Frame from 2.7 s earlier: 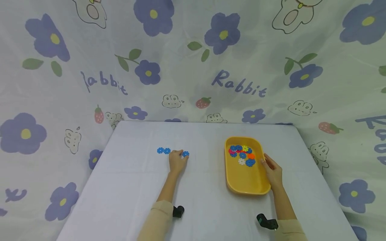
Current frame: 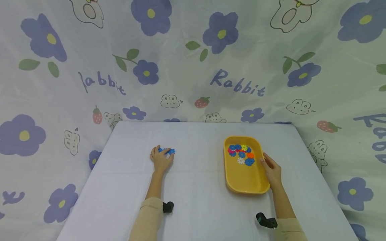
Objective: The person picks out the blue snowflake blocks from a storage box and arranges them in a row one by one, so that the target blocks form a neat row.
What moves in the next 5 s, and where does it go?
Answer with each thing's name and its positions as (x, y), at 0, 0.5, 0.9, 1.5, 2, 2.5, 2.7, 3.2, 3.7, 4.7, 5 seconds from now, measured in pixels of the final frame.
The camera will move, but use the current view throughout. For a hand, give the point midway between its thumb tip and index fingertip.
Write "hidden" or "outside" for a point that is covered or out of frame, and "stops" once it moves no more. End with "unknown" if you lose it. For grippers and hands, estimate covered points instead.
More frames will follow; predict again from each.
left hand: (167, 153) (166, 152) (157, 152) (156, 153) (165, 151) (193, 150) (203, 149) (224, 147) (241, 152) (248, 162) (240, 166)

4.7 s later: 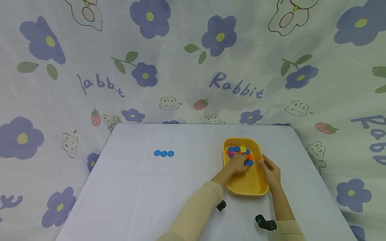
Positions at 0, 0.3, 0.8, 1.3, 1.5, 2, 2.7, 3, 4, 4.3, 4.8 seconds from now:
blue snowflake block: (250, 163) (250, 163) (250, 162) (252, 167) (254, 173) stops
blue snowflake block: (248, 165) (248, 165) (249, 168) (249, 172) (249, 177) hidden hidden hidden hidden hidden (243, 181)
left hand: (247, 164) (240, 167) (249, 163) (252, 164) (253, 170) (256, 178) (253, 178) stops

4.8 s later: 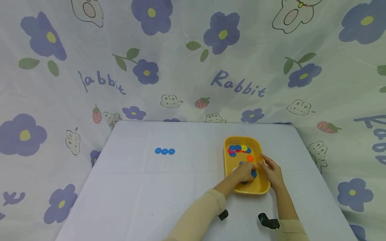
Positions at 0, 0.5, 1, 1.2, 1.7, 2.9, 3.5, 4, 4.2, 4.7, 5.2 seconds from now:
blue snowflake block: (254, 174) (253, 165) (239, 151) (226, 148) (198, 147) (183, 151) (180, 152) stops
left hand: (253, 177) (252, 169) (238, 153) (224, 149) (196, 148) (180, 152) (176, 153) stops

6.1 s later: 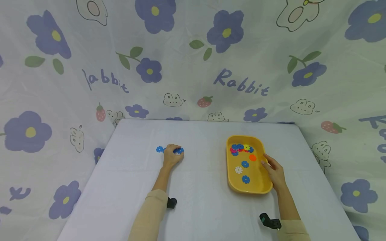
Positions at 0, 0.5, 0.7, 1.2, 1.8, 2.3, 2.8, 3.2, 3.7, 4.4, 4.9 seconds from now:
blue snowflake block: (245, 164) (245, 164) (245, 164) (245, 164) (245, 164) (246, 164) (247, 163) (248, 165) (250, 167) stops
left hand: (178, 151) (178, 151) (178, 151) (193, 145) (237, 156) (248, 161) (247, 165) (246, 166) (248, 169) (250, 171) (253, 170)

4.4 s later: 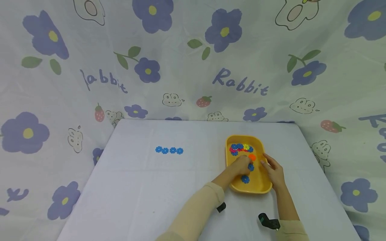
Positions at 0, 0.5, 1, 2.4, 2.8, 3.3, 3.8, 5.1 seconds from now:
blue snowflake block: (251, 167) (252, 167) (248, 161) (193, 147) (187, 149) stops
left hand: (250, 170) (252, 170) (248, 163) (190, 148) (184, 151) stops

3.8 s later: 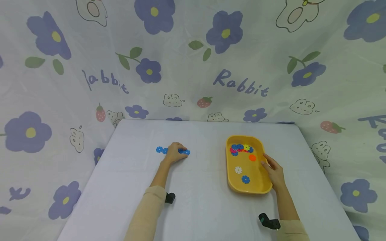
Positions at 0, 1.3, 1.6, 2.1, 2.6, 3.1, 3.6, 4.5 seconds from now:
left hand: (183, 154) (183, 153) (183, 153) (183, 153) (183, 154) (183, 152) (206, 150) (240, 150)

